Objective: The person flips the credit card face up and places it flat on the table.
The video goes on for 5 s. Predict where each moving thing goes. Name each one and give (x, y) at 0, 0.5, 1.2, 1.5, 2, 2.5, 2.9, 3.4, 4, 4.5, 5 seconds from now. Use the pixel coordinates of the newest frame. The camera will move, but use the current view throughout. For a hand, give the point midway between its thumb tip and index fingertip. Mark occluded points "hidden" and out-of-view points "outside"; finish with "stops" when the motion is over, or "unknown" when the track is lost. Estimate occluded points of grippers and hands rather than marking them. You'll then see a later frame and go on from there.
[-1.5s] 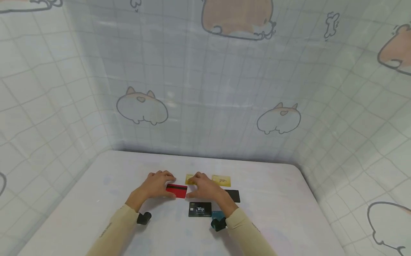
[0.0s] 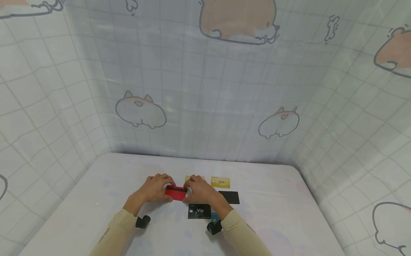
right hand: (177, 197) (176, 197) (178, 193) (178, 190) (177, 189) (173, 189) (174, 187) (171, 188) (169, 192) (171, 197) (171, 200)

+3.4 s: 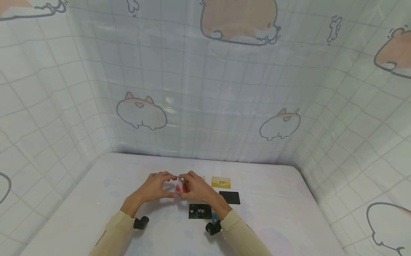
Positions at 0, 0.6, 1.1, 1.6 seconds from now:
red credit card: (182, 187) (181, 189) (179, 193) (178, 196)
left hand: (170, 189) (170, 191) (167, 194) (165, 199)
right hand: (171, 188) (170, 192) (171, 196) (172, 200)

